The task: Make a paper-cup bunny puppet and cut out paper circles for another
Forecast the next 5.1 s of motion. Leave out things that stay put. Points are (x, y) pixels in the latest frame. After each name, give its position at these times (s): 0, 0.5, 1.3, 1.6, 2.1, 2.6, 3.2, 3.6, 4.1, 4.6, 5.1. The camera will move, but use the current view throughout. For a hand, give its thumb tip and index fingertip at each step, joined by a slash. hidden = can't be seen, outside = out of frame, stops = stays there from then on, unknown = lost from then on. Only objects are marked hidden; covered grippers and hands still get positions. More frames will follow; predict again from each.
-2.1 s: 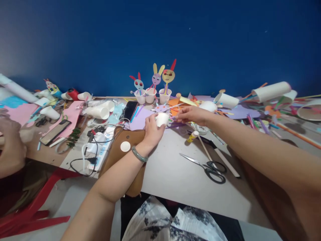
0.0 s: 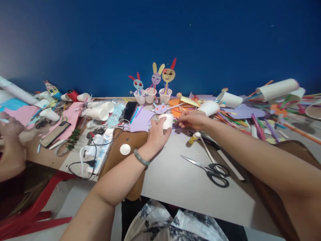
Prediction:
paper-cup bunny puppet with purple face and green straws: (167, 119) (167, 119) (166, 119) (166, 119) (166, 120) (166, 120) (171, 121) (174, 129) (175, 130) stops
left hand: (169, 128)/(165, 118) (170, 128)/(166, 118) (169, 128)/(166, 118) (169, 129)/(165, 118) (170, 129)/(166, 118) (171, 130)/(166, 118) (175, 126)/(166, 113) (177, 132)/(171, 116) (179, 136)/(171, 118) (181, 140)/(172, 119) (180, 136)/(171, 118)
right hand: (174, 121)/(179, 118) (175, 122)/(178, 118) (177, 119)/(180, 116) (175, 121)/(180, 118) (174, 121)/(177, 119) (172, 121)/(177, 117) (181, 119)/(190, 114) (186, 129)/(194, 127) (189, 129)/(190, 130) (188, 128)/(193, 133) (187, 130)/(189, 131)

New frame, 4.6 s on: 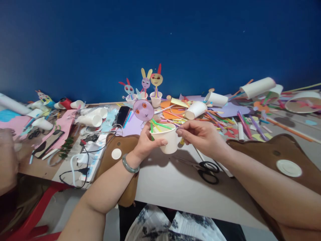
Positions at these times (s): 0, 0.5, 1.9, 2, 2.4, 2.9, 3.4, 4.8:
left hand: (167, 141)/(161, 121) (166, 138)/(160, 121) (168, 142)/(160, 121) (168, 142)/(160, 121) (166, 139)/(158, 121) (166, 137)/(162, 121) (166, 136)/(161, 122) (166, 134)/(162, 122)
right hand: (174, 129)/(180, 134) (173, 131)/(176, 132) (174, 132)/(175, 131) (174, 131)/(176, 132) (175, 129)/(180, 131) (175, 128)/(180, 130) (173, 131)/(176, 129) (173, 129)/(173, 125)

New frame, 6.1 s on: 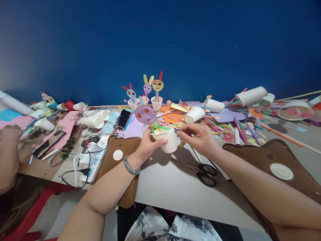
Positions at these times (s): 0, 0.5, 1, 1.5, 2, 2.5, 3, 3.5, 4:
paper-cup bunny puppet with purple face and green straws: (165, 135) (164, 135) (165, 135) (171, 126) (169, 126) stops
left hand: (167, 139)/(162, 125) (167, 138)/(163, 125) (168, 141)/(163, 126) (168, 138)/(161, 126) (164, 132)/(159, 130) (161, 130)/(156, 131) (161, 129)/(156, 130) (161, 130)/(156, 131) (163, 131)/(157, 132)
right hand: (176, 131)/(178, 134) (174, 134)/(175, 131) (174, 131)/(176, 133) (179, 123)/(184, 127) (180, 124)/(182, 126) (178, 127)/(179, 124) (178, 127)/(177, 123) (179, 124)/(179, 125) (181, 125)/(184, 127)

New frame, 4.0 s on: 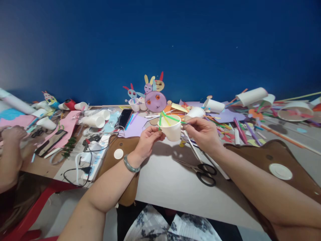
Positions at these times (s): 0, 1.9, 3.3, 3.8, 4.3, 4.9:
paper-cup bunny puppet with purple face and green straws: (170, 124) (142, 111) (160, 128) stops
yellow glue stick: (183, 142) (183, 142) (183, 140) (183, 133) (187, 137) (187, 139)
small purple paper circle: hidden hidden (166, 136) hidden hidden (176, 148)
left hand: (164, 131)/(158, 132) (141, 116)/(138, 119) (164, 140)/(163, 137) (171, 151)/(171, 151) (170, 147)/(168, 146) (173, 147)/(172, 149)
right hand: (181, 125)/(184, 127) (152, 136)/(152, 135) (179, 145)/(183, 141) (179, 141)/(184, 140) (179, 143)/(183, 142) (176, 148)/(181, 146)

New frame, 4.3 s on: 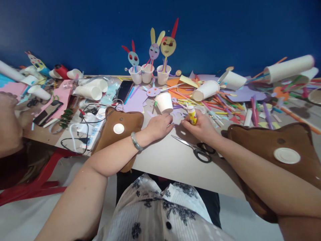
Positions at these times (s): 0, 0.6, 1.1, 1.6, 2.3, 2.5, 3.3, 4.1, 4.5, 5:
yellow glue stick: (192, 115) (193, 117) (196, 131) (198, 116) (186, 118) (187, 118) (192, 118) (184, 122) (180, 127) (183, 125)
left hand: (173, 124)/(170, 123) (175, 124)/(174, 126) (180, 123)/(175, 130) (184, 124)/(173, 126) (170, 132)/(175, 129) (169, 133)/(174, 130) (169, 133)/(174, 128) (169, 133)/(174, 128) stops
right hand: (183, 121)/(188, 119) (179, 125)/(184, 123) (181, 127)/(192, 130) (178, 124)/(186, 125) (174, 125)/(183, 125) (174, 125)/(184, 124) (186, 119)/(190, 118) (181, 125)/(179, 124) (179, 127)/(176, 125) (180, 127)/(176, 126)

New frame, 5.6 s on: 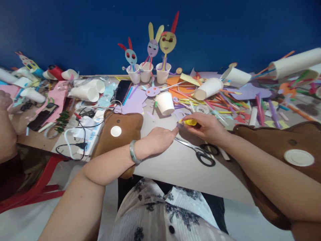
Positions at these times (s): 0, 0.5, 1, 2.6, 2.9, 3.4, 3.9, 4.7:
yellow glue stick: (189, 123) (185, 125) (184, 125) hidden (199, 105) (192, 125) (199, 111) (214, 116)
left hand: (169, 136)/(177, 127) (169, 136)/(174, 131) (169, 136)/(174, 132) (169, 136)/(175, 130) (168, 136)/(173, 132) (169, 135)/(175, 130) (168, 136)/(175, 131) (168, 135)/(171, 134)

